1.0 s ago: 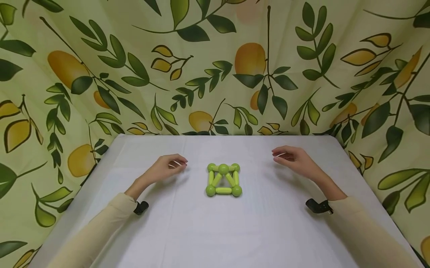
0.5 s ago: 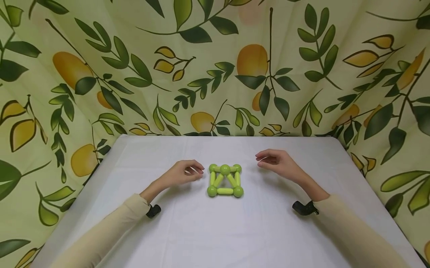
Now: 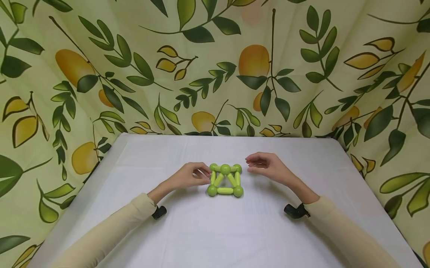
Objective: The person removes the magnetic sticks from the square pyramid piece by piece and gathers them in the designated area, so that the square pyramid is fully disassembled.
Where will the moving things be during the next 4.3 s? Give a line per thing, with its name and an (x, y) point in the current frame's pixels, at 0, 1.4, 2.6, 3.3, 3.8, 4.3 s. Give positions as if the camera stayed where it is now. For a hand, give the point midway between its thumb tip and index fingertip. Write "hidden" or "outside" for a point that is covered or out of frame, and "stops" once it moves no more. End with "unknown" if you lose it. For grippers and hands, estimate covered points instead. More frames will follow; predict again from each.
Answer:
green magnetic ball: (225, 169) (225, 168) (226, 167) (226, 167) (231, 161) (231, 161)
left hand: (212, 180) (220, 184) stops
right hand: (250, 167) (225, 171) (225, 171) (224, 170) (230, 164) (231, 165)

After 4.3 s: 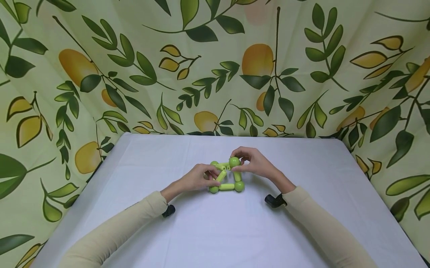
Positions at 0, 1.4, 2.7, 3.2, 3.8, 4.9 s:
green magnetic ball: (234, 162) (265, 158) (265, 145) stops
right hand: (234, 166) (267, 161) (267, 145) (268, 145) (278, 148) (247, 162)

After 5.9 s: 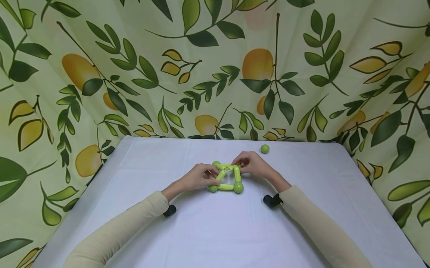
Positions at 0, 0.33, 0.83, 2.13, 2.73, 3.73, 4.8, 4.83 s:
lime green magnetic stick: (232, 167) (232, 166) (233, 164) (235, 159) (248, 156) (285, 158) (300, 167) (300, 167)
right hand: (236, 169) (237, 169) (237, 167) (236, 164) (250, 162) (290, 163) (307, 169) (307, 169)

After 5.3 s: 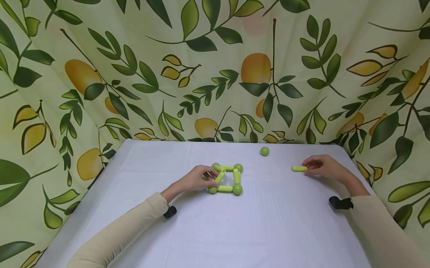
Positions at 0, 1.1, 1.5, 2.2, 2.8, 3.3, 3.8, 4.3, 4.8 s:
lime green magnetic stick: (236, 176) (236, 176) (236, 176) (236, 176) (235, 176) (235, 176) (235, 176) (235, 176) (249, 171)
right hand: (308, 171) (279, 171) (263, 175) (242, 179) (237, 181) (237, 182) (237, 181) (236, 182) (250, 175)

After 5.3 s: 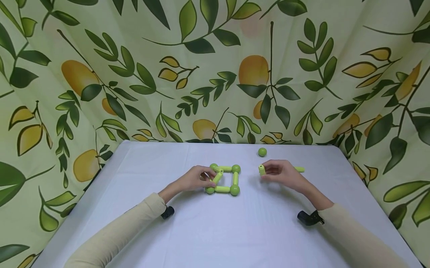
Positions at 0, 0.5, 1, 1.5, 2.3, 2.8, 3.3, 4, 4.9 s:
lime green magnetic stick: (262, 170) (272, 173) (289, 175) (300, 177) stops
right hand: (264, 175) (276, 177) (293, 179) (307, 180) (306, 178) (306, 178) (307, 173) (283, 168) (254, 167)

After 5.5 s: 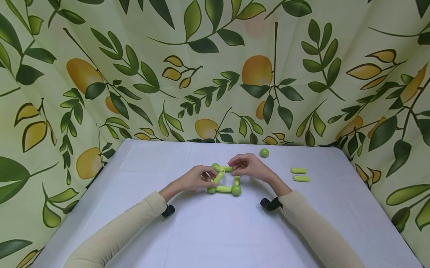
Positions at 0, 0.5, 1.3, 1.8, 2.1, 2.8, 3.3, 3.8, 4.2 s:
lime green magnetic stick: (219, 169) (219, 169) (219, 169) (219, 169) (218, 168) (219, 163) (229, 162) (242, 163) (253, 166)
right hand: (233, 170) (226, 172) (220, 173) (220, 173) (219, 171) (219, 168) (228, 167) (243, 169) (256, 170)

